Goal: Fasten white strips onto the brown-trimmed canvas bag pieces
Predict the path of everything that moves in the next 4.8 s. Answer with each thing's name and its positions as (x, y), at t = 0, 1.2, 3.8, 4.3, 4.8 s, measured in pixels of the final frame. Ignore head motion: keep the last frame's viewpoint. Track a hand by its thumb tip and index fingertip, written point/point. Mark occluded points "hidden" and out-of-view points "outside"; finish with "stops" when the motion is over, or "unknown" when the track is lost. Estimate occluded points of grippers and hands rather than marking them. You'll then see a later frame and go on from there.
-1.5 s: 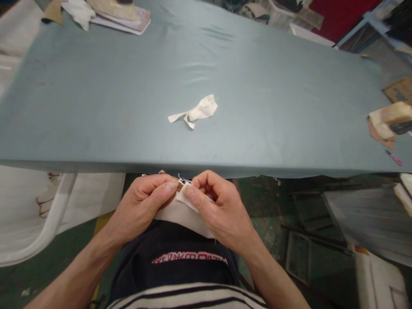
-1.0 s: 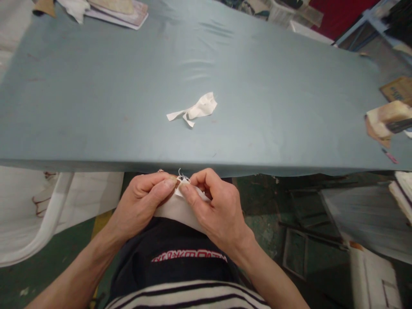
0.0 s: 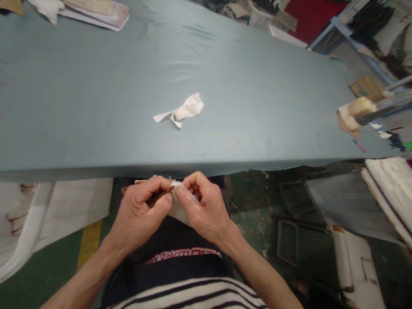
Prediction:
brown-trimmed canvas bag piece: (178, 210) (200, 221) hidden (213, 236) (180, 225)
white fabric strip: (180, 187) (192, 205) hidden (203, 256) (175, 260)
right hand: (174, 188)/(182, 195) (176, 176)/(187, 189) unknown

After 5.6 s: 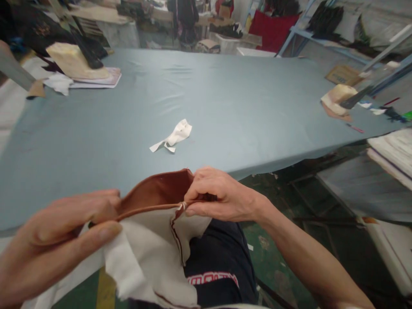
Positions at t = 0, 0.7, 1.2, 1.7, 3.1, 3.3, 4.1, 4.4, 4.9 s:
brown-trimmed canvas bag piece: (158, 240) (179, 236) (175, 237) (171, 236) (175, 228) (176, 232) (158, 232) (169, 223) (178, 221)
left hand: (117, 215)/(93, 246) (173, 198)/(174, 207) (167, 205)/(164, 218) (153, 203)/(156, 211) (156, 207)/(164, 206) (161, 202)/(156, 213) (121, 203)/(120, 217) (156, 203)/(161, 204) (172, 202)/(169, 213)
right hand: (180, 211)/(186, 211) (178, 204)/(188, 205) (173, 206)/(181, 207) (172, 200)/(178, 205) (176, 207)/(175, 209) (173, 204)/(174, 208) (170, 205)/(176, 208) (169, 206)/(172, 209) (177, 202)/(181, 201)

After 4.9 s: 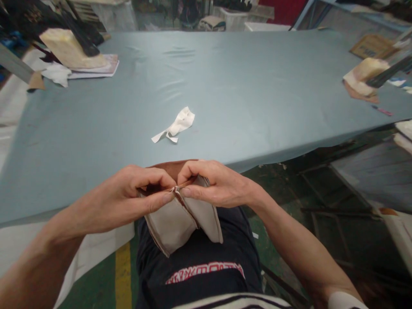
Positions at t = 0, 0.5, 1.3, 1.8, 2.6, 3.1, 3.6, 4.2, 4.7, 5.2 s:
brown-trimmed canvas bag piece: (180, 213) (183, 212) (169, 224) (169, 216) (170, 203) (182, 206) (178, 208) (182, 215) (181, 218) (181, 220)
left hand: (173, 193)/(171, 204) (179, 191)/(179, 204) (151, 195)/(152, 204) (134, 212)/(168, 209) (150, 209)/(144, 224) (163, 190)/(159, 209) (150, 196)/(164, 188) (169, 193)/(165, 209) (175, 197)/(164, 209) (176, 204)/(167, 212)
right hand: (179, 193)/(183, 192) (185, 189)/(189, 191) (171, 197)/(175, 198) (162, 211)/(169, 205) (174, 209)/(171, 212) (182, 184)/(196, 185) (177, 204)/(191, 202) (185, 193)/(191, 194) (183, 199)/(192, 198) (179, 202)/(186, 202)

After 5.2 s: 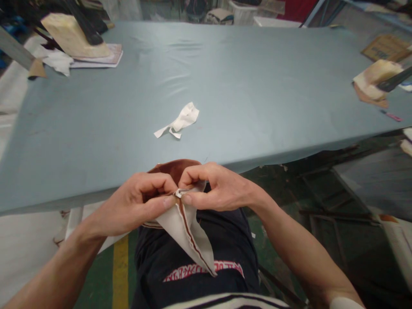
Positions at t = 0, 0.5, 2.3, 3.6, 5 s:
brown-trimmed canvas bag piece: (183, 219) (184, 220) (163, 204) (170, 178) (150, 186)
white fabric strip: (170, 125) (170, 125) (170, 125) (171, 128) (147, 130)
white fabric strip: (185, 118) (185, 118) (185, 118) (183, 120) (223, 121)
left hand: (179, 202)/(169, 210) (174, 199)/(165, 215) (153, 185)/(142, 205) (160, 135)/(162, 143) (136, 143)/(136, 159)
right hand: (182, 200)/(189, 201) (185, 190)/(185, 200) (153, 192)/(161, 189) (178, 140)/(180, 143) (207, 133)/(206, 145)

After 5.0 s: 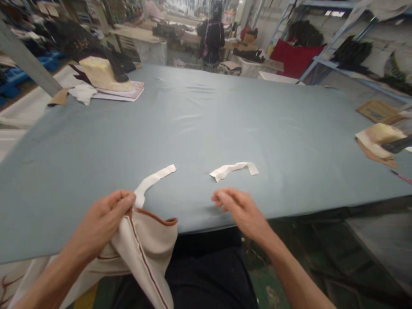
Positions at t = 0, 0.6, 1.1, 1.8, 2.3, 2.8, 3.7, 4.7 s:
brown-trimmed canvas bag piece: (142, 253) outside outside outside outside outside outside outside
white fabric strip: (153, 179) (159, 226) (182, 284) outside outside outside outside outside
left hand: (138, 193)/(134, 209) (151, 255)/(150, 268) (149, 273)/(160, 264) outside outside outside outside outside
right hand: (219, 191)/(215, 198) (163, 182)/(161, 188) (166, 271)/(173, 276) outside outside outside outside outside

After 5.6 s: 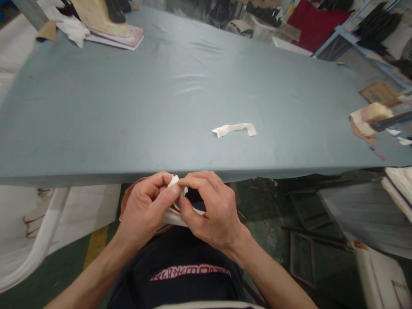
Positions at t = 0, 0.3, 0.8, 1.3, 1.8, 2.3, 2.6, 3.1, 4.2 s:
brown-trimmed canvas bag piece: (171, 216) (169, 217) (176, 220) (166, 212) (172, 201) (173, 194) (170, 195) (174, 194) (166, 203)
white fabric strip: (176, 184) (179, 185) (197, 189) (185, 208) (190, 193) (188, 179) (187, 178) (188, 178) (180, 187)
left hand: (181, 184)/(174, 199) (172, 178)/(173, 197) (180, 199)/(188, 185) (180, 209)/(165, 216) (186, 181)/(185, 195) (185, 174)/(172, 196) (179, 168)/(175, 188) (186, 185)/(179, 179) (173, 187)/(171, 190)
right hand: (183, 193)/(174, 189) (178, 193)/(177, 186) (196, 174)/(192, 180) (185, 198)/(188, 212) (183, 189)/(193, 200) (185, 176)/(186, 185) (184, 174)/(185, 181) (184, 173)/(183, 181) (177, 182)/(176, 190)

